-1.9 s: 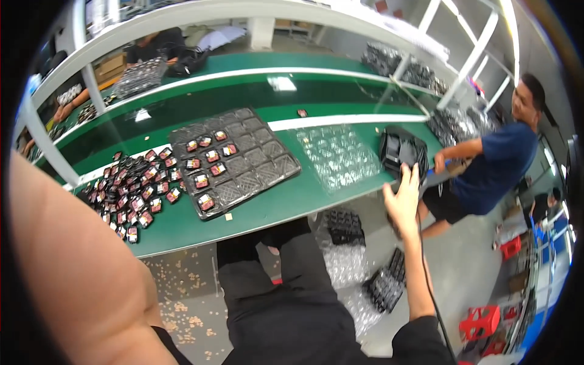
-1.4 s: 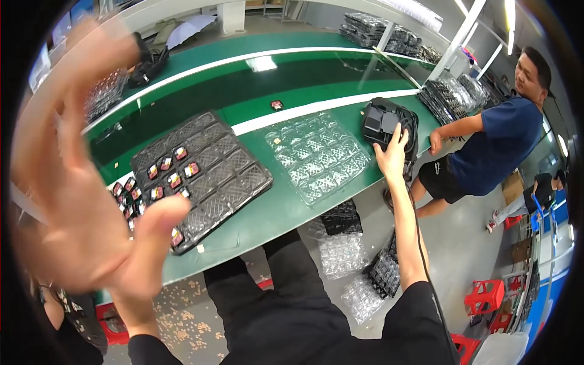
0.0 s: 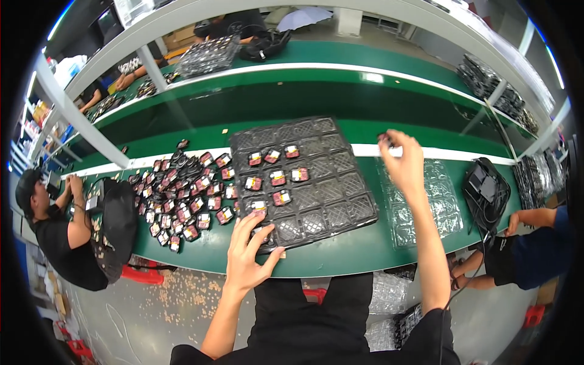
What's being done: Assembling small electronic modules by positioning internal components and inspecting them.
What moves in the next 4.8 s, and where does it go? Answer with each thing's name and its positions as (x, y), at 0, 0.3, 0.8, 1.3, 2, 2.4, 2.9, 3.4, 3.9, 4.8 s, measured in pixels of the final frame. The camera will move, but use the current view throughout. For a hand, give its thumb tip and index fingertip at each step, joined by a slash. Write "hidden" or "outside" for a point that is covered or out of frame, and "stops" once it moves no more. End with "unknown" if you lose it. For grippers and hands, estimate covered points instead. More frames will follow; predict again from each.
black module with red circuit board: (386, 141) (339, 204) (430, 191) stops
black module with red circuit board: (255, 159) (255, 159) (255, 159) (257, 156) (270, 170) (289, 173) (409, 179) (411, 172) stops
black module with red circuit board: (277, 178) (277, 178) (277, 178) (277, 178) (277, 178) (277, 178) (277, 178) (277, 178) (277, 178) (263, 178)
black module with red circuit board: (299, 174) (299, 174) (299, 174) (299, 174) (299, 174) (299, 174) (299, 174) (299, 174) (299, 174) (282, 182)
left hand: (277, 249)/(271, 227) (262, 226)/(248, 207) (253, 212)/(241, 190) (265, 163)/(260, 148) (276, 189)/(276, 159) (284, 188)/(290, 159) (401, 187)/(400, 170) (387, 173)/(385, 155) (267, 164)/(260, 150) (276, 182)/(276, 170)
right hand: (383, 144)/(387, 136) (334, 211)/(343, 196) (426, 193)/(436, 185) (407, 258)/(412, 254) (328, 281)/(328, 282) (356, 286)/(353, 283) (427, 269)/(432, 266) (406, 227)/(422, 213) (320, 182)/(331, 169) (296, 157)/(309, 148)

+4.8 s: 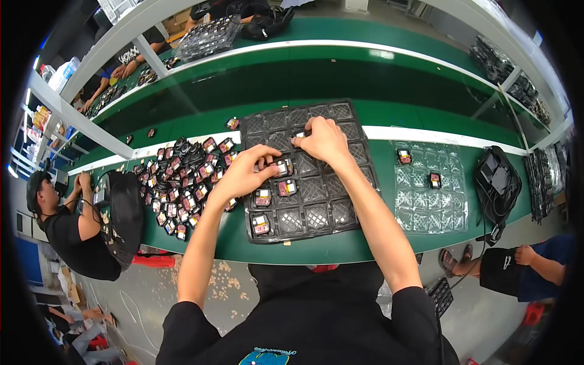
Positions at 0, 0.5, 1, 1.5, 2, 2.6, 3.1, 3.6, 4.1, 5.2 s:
black module with red circuit board: (299, 136) (358, 129) (444, 152) hidden hidden (407, 136) stops
black module with red circuit board: (263, 165) (314, 162) (364, 159) (408, 158) stops
black module with red circuit board: (282, 168) (282, 165) (401, 153) (419, 133) (420, 140) stops
black module with red circuit board: (263, 197) (263, 197) (263, 197) (263, 197) (263, 197) (263, 197) (263, 197) (267, 198) (265, 200) (249, 184)
black module with red circuit board: (287, 187) (287, 187) (287, 187) (287, 187) (287, 187) (287, 187) (292, 189) (293, 189) (273, 224) (265, 224)
left hand: (277, 167)/(277, 154) (282, 169)/(278, 158) (399, 154)/(396, 147) (421, 133)/(414, 131) (330, 143)/(327, 134) (265, 180)/(262, 158) (271, 176)/(268, 154) (263, 212)/(264, 198) (266, 210)/(270, 183) (251, 185)/(252, 173)
right hand: (297, 140)/(311, 130) (354, 134)/(362, 128) (439, 152)/(442, 162) (440, 161)/(442, 166) (409, 156)/(424, 158) (404, 134)/(411, 140) (295, 196)/(299, 181) (294, 195)/(299, 178) (269, 233)/(278, 214) (263, 226)/(278, 219)

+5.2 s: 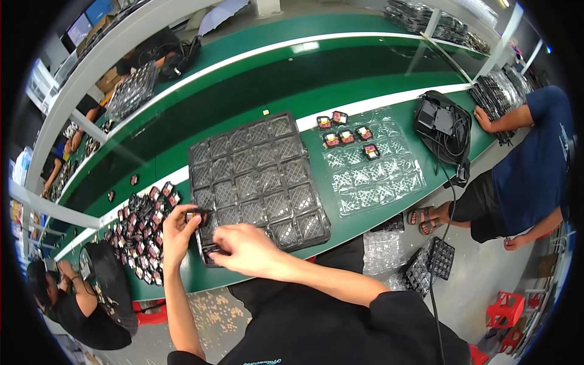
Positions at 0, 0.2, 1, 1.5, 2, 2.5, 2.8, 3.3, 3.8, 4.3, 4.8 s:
black plastic tray: (257, 185) (257, 185) (257, 185) (257, 185) (257, 185) (300, 153) (379, 228) (392, 288) (383, 217) hidden hidden
black module with red circuit board: (196, 217) (194, 218) (309, 133) (335, 124) (357, 117) stops
black module with red circuit board: (215, 248) (310, 151) (371, 115) stops
black module with red circuit board: (210, 256) (252, 222) (384, 114) stops
black module with red circuit board: (134, 180) (134, 180) (134, 180) (134, 180) (134, 180) (134, 180) (134, 180) (157, 155) (154, 164) (235, 208) (236, 208)
black module with red circuit board: hidden hidden hidden hidden hidden hidden (262, 123) (262, 123) (262, 123) (262, 123) (281, 116)
left hand: (199, 218)/(197, 207) (196, 219)/(194, 208) (313, 132)/(311, 123) (368, 120)/(366, 110) (289, 179)/(286, 167) (210, 218)/(200, 202) (186, 163)/(173, 151) (164, 151)/(161, 146) (157, 161)/(155, 153) (239, 214)/(239, 196) (250, 211)/(246, 192)
right hand: (216, 251)/(227, 240) (305, 160)/(313, 155) (387, 114)/(395, 115) (396, 146)/(398, 148) (324, 219)/(342, 223) (386, 208)/(389, 185) (420, 254)/(416, 239) (398, 302)/(397, 293) (389, 218)/(388, 215) (370, 239)/(368, 243) (276, 128)/(278, 109)

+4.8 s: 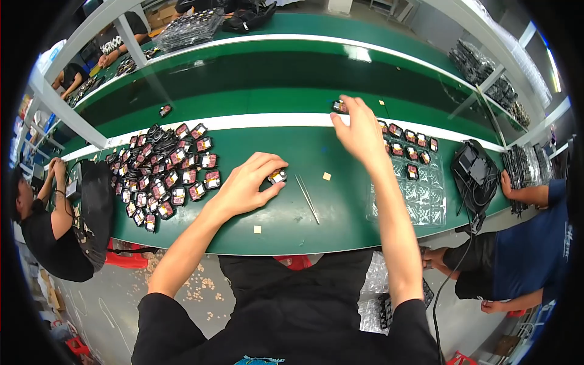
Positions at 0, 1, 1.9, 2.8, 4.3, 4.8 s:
metal tweezers: (308, 199) (305, 200) (295, 154) (292, 175) stops
black module with red circuit board: (276, 176) hidden (227, 152) stops
black module with red circuit board: (340, 107) (273, 161) (279, 178) (275, 180) (269, 179) (267, 179)
left hand: (282, 186)/(285, 166) (269, 173)/(270, 152) (271, 189)/(275, 167) (266, 193)/(273, 169) (260, 194)/(268, 171) (258, 193)/(267, 172)
right hand: (336, 116)/(344, 99) (300, 186)/(314, 186) (304, 160)/(296, 164) (296, 182)/(293, 177) (293, 181)/(289, 174) (292, 181)/(288, 175)

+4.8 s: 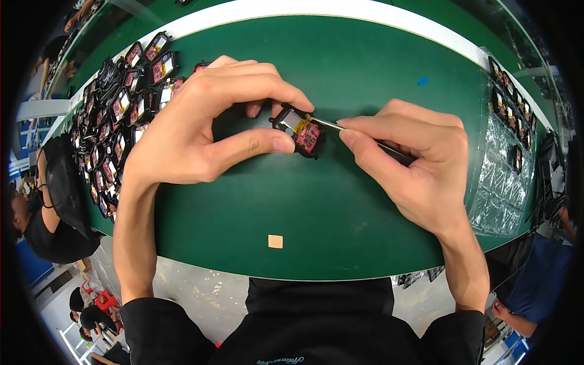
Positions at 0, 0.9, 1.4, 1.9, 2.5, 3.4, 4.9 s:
metal tweezers: (360, 138) (365, 138) (337, 114) (488, 167) (534, 154) (450, 204) (399, 150)
black module with red circuit board: (298, 130) (297, 130) (309, 122) (464, 143) (501, 134) (530, 127) (530, 127)
black module with red circuit board: (149, 18) (149, 18) (149, 18) (149, 18) outside (330, 94) (341, 133)
left hand: (277, 160)/(298, 112) (274, 157)/(297, 108) (282, 149)/(311, 89) (254, 88)/(269, 54) outside (318, 122)/(327, 78) (325, 167)/(353, 116)
right hand: (354, 137)/(346, 123) (360, 137)/(356, 133) (317, 147)/(326, 107) (462, 168)/(486, 149) (529, 146)/(529, 149) (459, 200)/(455, 184) (394, 150)/(391, 138)

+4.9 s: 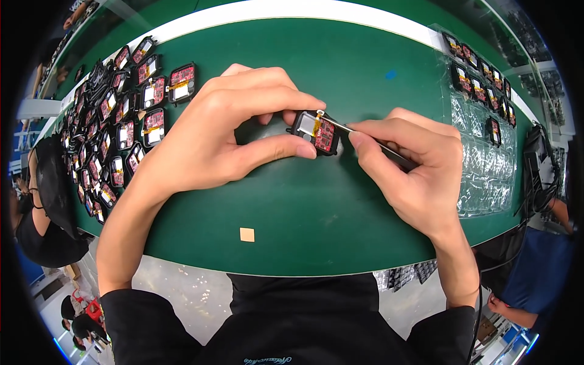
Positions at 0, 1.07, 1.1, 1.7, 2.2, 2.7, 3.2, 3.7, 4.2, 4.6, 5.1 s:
metal tweezers: (367, 141) (362, 155) (362, 156) (359, 156) (359, 156) (363, 136) (337, 137) (460, 144) (514, 154) (435, 123) (370, 155)
black module with red circuit board: (316, 132) (303, 143) (303, 143) (302, 146) (300, 145) (302, 144) (315, 148) (453, 117) (504, 140) stops
black module with red circuit board: hidden hidden hidden hidden hidden hidden hidden (85, 53) (118, 35) (320, 176) (315, 148)
left hand: (294, 160)/(319, 110) (281, 173)/(304, 121) (282, 174)/(304, 121) (284, 180)/(301, 127) (283, 180)/(299, 128) (283, 172)/(307, 123) (299, 177)/(331, 107) (138, 29)/(133, 17) (119, 38)/(117, 28) (295, 166)/(348, 107) (299, 173)/(315, 119)
right hand: (362, 141)/(358, 129) (356, 155)/(349, 142) (357, 156)/(350, 143) (355, 158)/(346, 143) (353, 157)/(345, 144) (362, 141)/(361, 130) (323, 171)/(330, 126) (449, 140)/(469, 117) (505, 139)/(505, 139) (426, 129)/(417, 107) (363, 158)/(359, 142)

